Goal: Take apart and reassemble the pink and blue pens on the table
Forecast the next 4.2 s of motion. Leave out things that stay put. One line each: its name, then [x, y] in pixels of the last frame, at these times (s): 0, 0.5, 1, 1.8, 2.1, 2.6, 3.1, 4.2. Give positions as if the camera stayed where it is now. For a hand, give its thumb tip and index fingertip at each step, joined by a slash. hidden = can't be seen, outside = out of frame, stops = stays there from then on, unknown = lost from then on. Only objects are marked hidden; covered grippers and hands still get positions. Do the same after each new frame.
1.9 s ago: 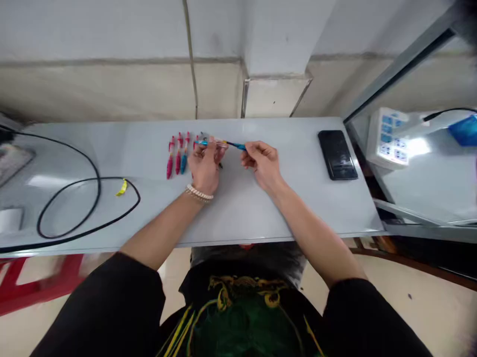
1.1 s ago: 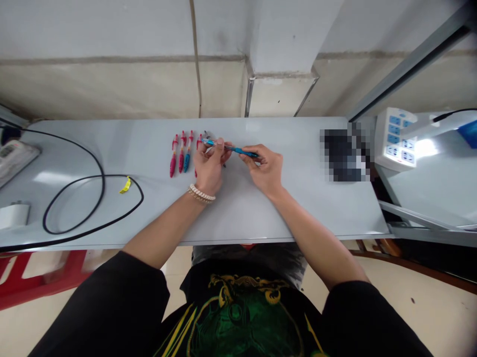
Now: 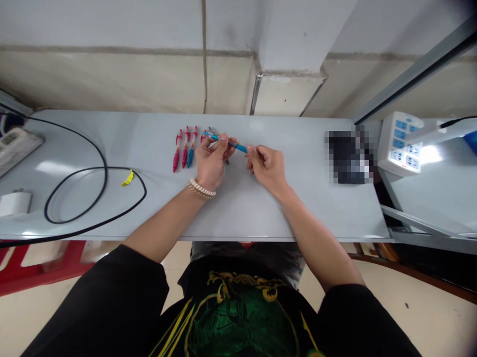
blue pen: [230, 143] [232, 143] [229, 143] [209, 145] hidden hidden hidden hidden
black pen with clear barrel: hidden hidden hidden [225, 152] [237, 149] [228, 146] stops
left hand: [229, 130]/[224, 139] [229, 130]/[224, 139] [230, 128]/[222, 137] [216, 145]/[211, 138] [223, 141]/[215, 131] [223, 128]/[209, 115] [232, 132]/[223, 133] [230, 130]/[221, 135]
right hand: [244, 147]/[246, 157] [242, 148]/[246, 159] [241, 149]/[245, 165] [233, 163]/[227, 166] [244, 152]/[240, 146] [243, 148]/[235, 150] [243, 146]/[239, 158] [240, 147]/[238, 146]

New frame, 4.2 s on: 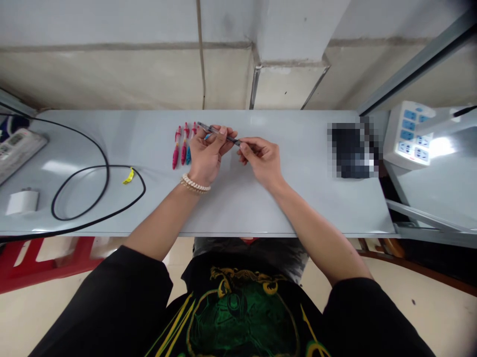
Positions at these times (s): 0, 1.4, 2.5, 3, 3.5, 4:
left hand: [228, 125]/[220, 130] [220, 122]/[210, 140] [220, 120]/[216, 131] [222, 121]/[213, 134] [206, 112]/[204, 124] [216, 119]/[216, 129]
right hand: [239, 142]/[237, 141] [242, 146]/[237, 152] [240, 143]/[240, 141] [240, 156]/[229, 154] [234, 149]/[228, 150] [238, 145]/[234, 142]

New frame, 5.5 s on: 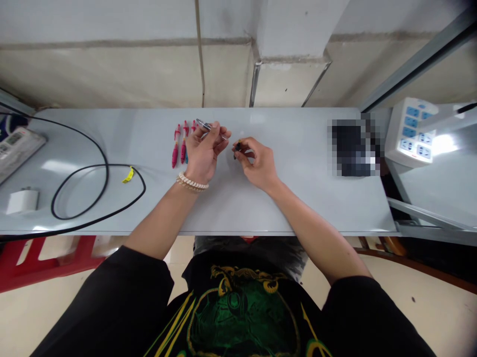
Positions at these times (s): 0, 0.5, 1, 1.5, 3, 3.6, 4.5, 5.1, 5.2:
left hand: [218, 119]/[218, 128] [219, 118]/[217, 128] [218, 120]/[217, 124] [216, 121]/[218, 121] [205, 116]/[198, 106] [207, 124]/[197, 107] [226, 128]/[214, 116] stops
right hand: [237, 153]/[234, 149] [239, 153]/[234, 149] [238, 152]/[235, 149] [237, 152]/[233, 148] [234, 158]/[233, 157] [233, 160]/[231, 158] [242, 147]/[242, 148] [243, 143]/[239, 140] [242, 143]/[240, 141]

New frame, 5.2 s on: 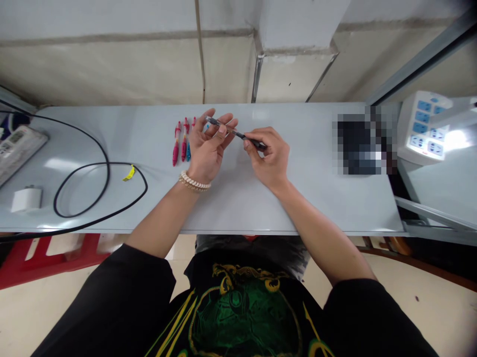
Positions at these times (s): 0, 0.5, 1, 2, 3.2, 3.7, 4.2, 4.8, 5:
black pen with clear barrel: [236, 133] [235, 132] [233, 131] [226, 127] [246, 136] [254, 143] [254, 147] [251, 148] [251, 150]
left hand: [224, 124]/[213, 110] [229, 125]/[216, 107] [227, 124]/[218, 115] [219, 119]/[208, 105] [240, 132]/[229, 122] [251, 142]/[239, 135] [254, 146]/[242, 141] [256, 148]/[242, 144] [257, 149]/[244, 144]
right hand: [244, 141]/[242, 138] [243, 139]/[246, 140] [245, 136]/[247, 132] [259, 124]/[243, 117] [259, 146]/[262, 141] [266, 151]/[266, 145] [263, 153]/[262, 151] [263, 155]/[258, 162] [261, 157]/[259, 171]

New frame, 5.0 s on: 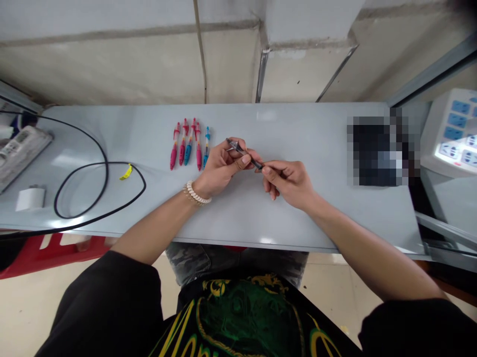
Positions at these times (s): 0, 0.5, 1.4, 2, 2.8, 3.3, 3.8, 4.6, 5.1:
bunch of pink and blue pens: [187, 143] [191, 144] [225, 141] [228, 142] [228, 142] [228, 141] [224, 150] [218, 148] [221, 160]
left hand: [256, 158]/[244, 150] [205, 121]/[182, 109] [235, 158]/[220, 134] [235, 157]/[222, 136] [234, 157]/[221, 136] [233, 157]/[218, 134] [222, 160]/[220, 145] [233, 155]/[222, 145] [248, 166]/[234, 156]
right hand: [260, 167]/[259, 180] [249, 170]/[255, 175] [351, 157]/[362, 147] [374, 174]/[394, 160] [379, 169]/[404, 154] [385, 170]/[412, 156] [290, 189]/[290, 181] [207, 173]/[208, 161] [206, 177]/[207, 158]

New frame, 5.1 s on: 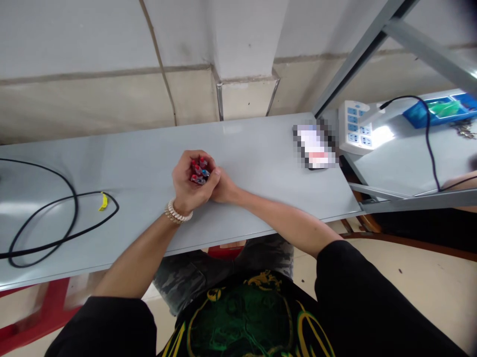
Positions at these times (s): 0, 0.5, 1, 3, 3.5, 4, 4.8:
bunch of pink and blue pens: [199, 172] [198, 173] [193, 170] [206, 172] [209, 178] [214, 184] [215, 188]
left hand: [221, 168]/[208, 161] [197, 167]/[206, 163] [192, 163]/[202, 163] [233, 173]/[212, 173] [234, 192]/[230, 182] [238, 192]/[231, 189] [243, 195]/[233, 188]
right hand: [187, 188]/[186, 171] [190, 188]/[190, 180] [185, 183]/[192, 181] [193, 180]/[193, 177] unknown

